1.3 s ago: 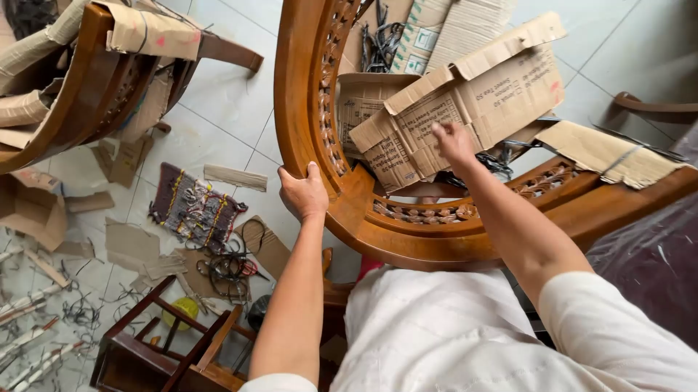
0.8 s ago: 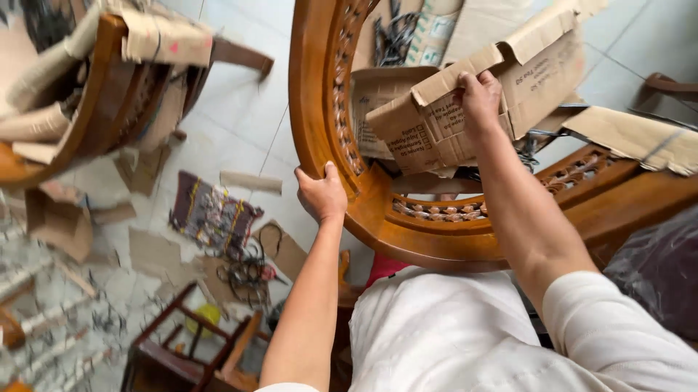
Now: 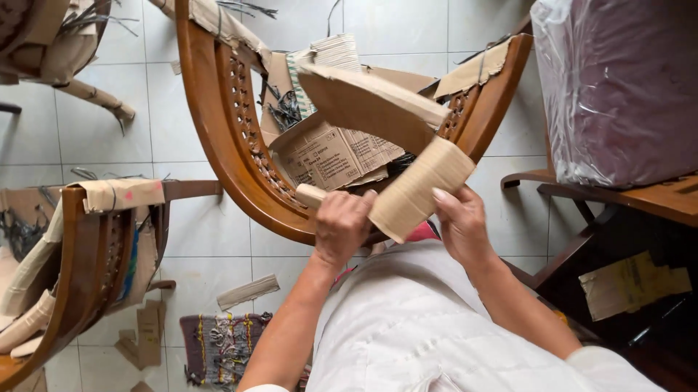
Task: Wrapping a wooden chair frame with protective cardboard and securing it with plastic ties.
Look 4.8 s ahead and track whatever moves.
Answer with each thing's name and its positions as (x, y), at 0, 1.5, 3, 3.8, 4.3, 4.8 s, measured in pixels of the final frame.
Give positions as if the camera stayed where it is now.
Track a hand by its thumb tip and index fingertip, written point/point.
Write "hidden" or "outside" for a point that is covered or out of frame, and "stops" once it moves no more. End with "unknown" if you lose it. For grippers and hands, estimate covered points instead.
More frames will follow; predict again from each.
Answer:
long creased cardboard strip: (414, 174) (454, 167) (454, 159) (434, 164) (419, 138) (405, 121)
left hand: (371, 207)/(376, 193) (415, 233)/(407, 205) (395, 251)/(375, 224) (362, 238)/(361, 235) (353, 229)/(357, 225) (354, 212)/(357, 209)
right hand: (434, 192)/(432, 186) (482, 158)/(495, 153) (478, 101)/(518, 76) (483, 103)/(501, 64) (389, 120)/(396, 109) (369, 110)/(377, 92)

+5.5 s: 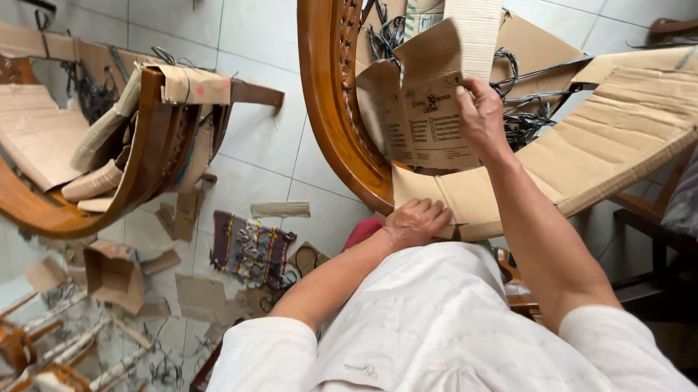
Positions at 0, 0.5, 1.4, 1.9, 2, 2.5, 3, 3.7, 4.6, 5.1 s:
printed cardboard box piece: (420, 107) (339, 144) (350, 152) (336, 131) (341, 127) (336, 127) (334, 123) (346, 133) stops
left hand: (445, 228)/(446, 212) (335, 205)/(347, 202) (359, 211)/(356, 210) (366, 193)/(362, 162) (358, 193)/(348, 157) (351, 162)/(335, 143) (344, 153)/(329, 135) (359, 199)/(374, 178) (375, 182)/(379, 172) (382, 164)/(381, 161)
right hand: (462, 88)/(449, 85) (392, 221)/(375, 221) (383, 232)/(393, 198) (358, 205)/(376, 184) (357, 209)/(376, 185) (388, 200)/(391, 192) (372, 216)/(379, 183) (376, 213)/(387, 188) (398, 185)/(395, 178) (495, 120)/(499, 118)

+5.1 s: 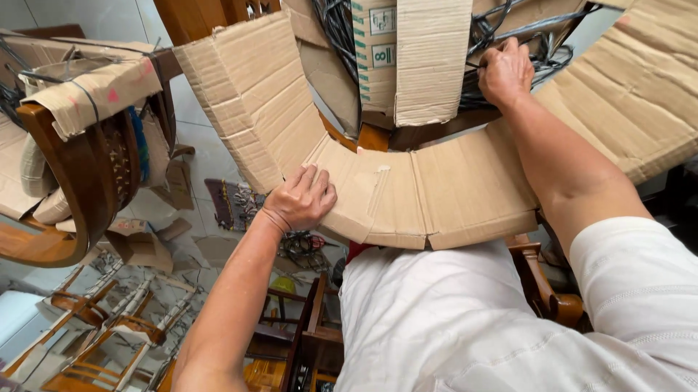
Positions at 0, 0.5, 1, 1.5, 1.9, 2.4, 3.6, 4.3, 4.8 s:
printed cardboard box piece: (289, 147) (291, 149) (287, 146) (274, 161) (279, 173) (282, 169) (282, 131) (264, 122) (277, 123)
gray-black plastic tie: (480, 68) (479, 68) (390, 249) (339, 219) (345, 238) (457, 291) outside (367, 163) (402, 223)
left hand: (328, 194)/(328, 186) (330, 204)/(330, 194) (327, 208)/(328, 195) (317, 222)/(333, 186) (325, 244)/(357, 208) (331, 244)/(351, 192) (334, 183)/(341, 173) (319, 183)/(321, 155) (353, 170)/(368, 151)
right hand: (481, 69)/(486, 65) (479, 79)/(486, 85) (396, 279)/(394, 269) (356, 289)/(355, 277) (369, 296)/(365, 284) (437, 303)/(434, 296) outside (370, 185)/(380, 172) (359, 174)/(369, 165)

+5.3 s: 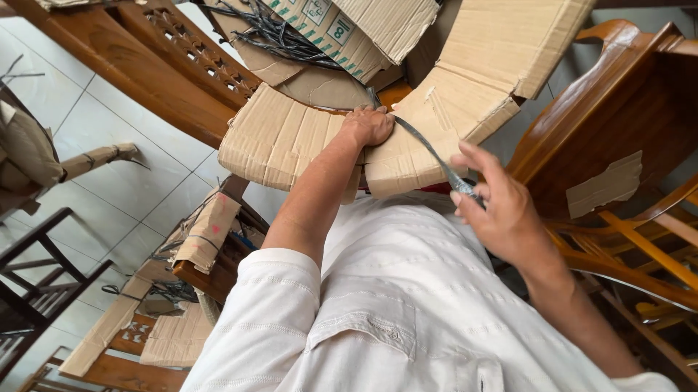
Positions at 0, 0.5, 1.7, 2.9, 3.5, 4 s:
printed cardboard box piece: (311, 142) (323, 142) (303, 141) (353, 125) (365, 163) (361, 165)
gray-black plastic tie: (420, 138) (419, 154) (405, 160) (331, 149) (396, 186) (423, 180)
left hand: (391, 112)/(387, 110) (397, 106)/(381, 91) (378, 102)/(369, 108) (402, 106)/(382, 106) (439, 139)/(432, 134) (434, 175)/(424, 135)
right hand: (460, 199)/(463, 144) (447, 226)/(446, 200) (433, 223)/(435, 199) (369, 123)/(364, 122) (415, 183)/(407, 193) (427, 205)/(422, 211)

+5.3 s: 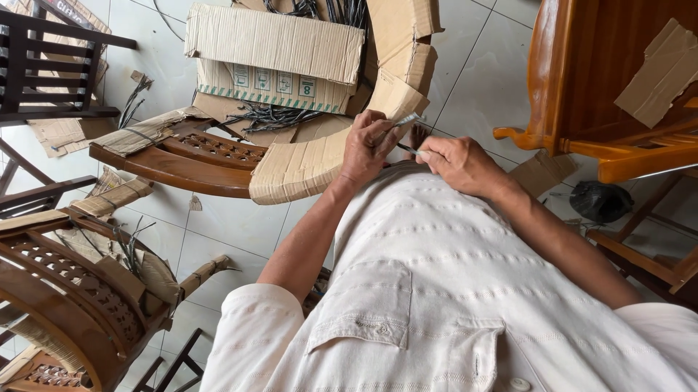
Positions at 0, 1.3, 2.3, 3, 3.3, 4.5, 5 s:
gray-black plastic tie: (404, 124) (400, 126) (385, 117) (384, 131) (388, 131) (394, 120) (377, 112)
left hand: (400, 130)/(395, 131) (402, 124)/(394, 132) (378, 103)/(378, 108) (374, 124)/(379, 116) (391, 146)/(388, 136) (395, 142)/(396, 129) (385, 126)/(384, 126)
right hand: (422, 152)/(428, 167) (404, 130)/(400, 135) (393, 130)/(389, 120) (392, 139)/(389, 144) (391, 137)/(390, 144) (400, 131)/(409, 139) (398, 123)/(393, 112)

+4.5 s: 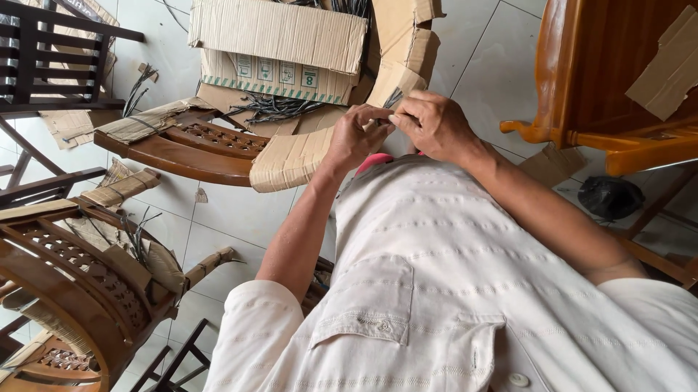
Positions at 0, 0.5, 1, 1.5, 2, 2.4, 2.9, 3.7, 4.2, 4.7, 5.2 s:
gray-black plastic tie: (390, 106) (373, 99) (377, 119) (350, 122) (382, 126) (381, 113) (369, 113) (366, 109) (367, 112) (363, 107) (369, 115)
left hand: (391, 129)/(393, 116) (381, 113)/(381, 113) (357, 103)/(345, 90) (353, 105)/(353, 117) (354, 102)/(350, 121) (380, 118)/(378, 111) (375, 111)/(375, 113) (371, 104)/(369, 114) (365, 102)/(365, 109) (362, 104)/(357, 98) (368, 117)/(349, 99)
right hand: (395, 116)/(404, 125) (394, 109)/(389, 98) (392, 114)/(388, 124) (347, 95)/(348, 110) (409, 128)/(405, 139) (395, 114)/(395, 122) (377, 111)/(364, 104) (368, 119)/(364, 98) (369, 107)/(373, 113) (368, 111)/(365, 106) (377, 108)/(378, 113)

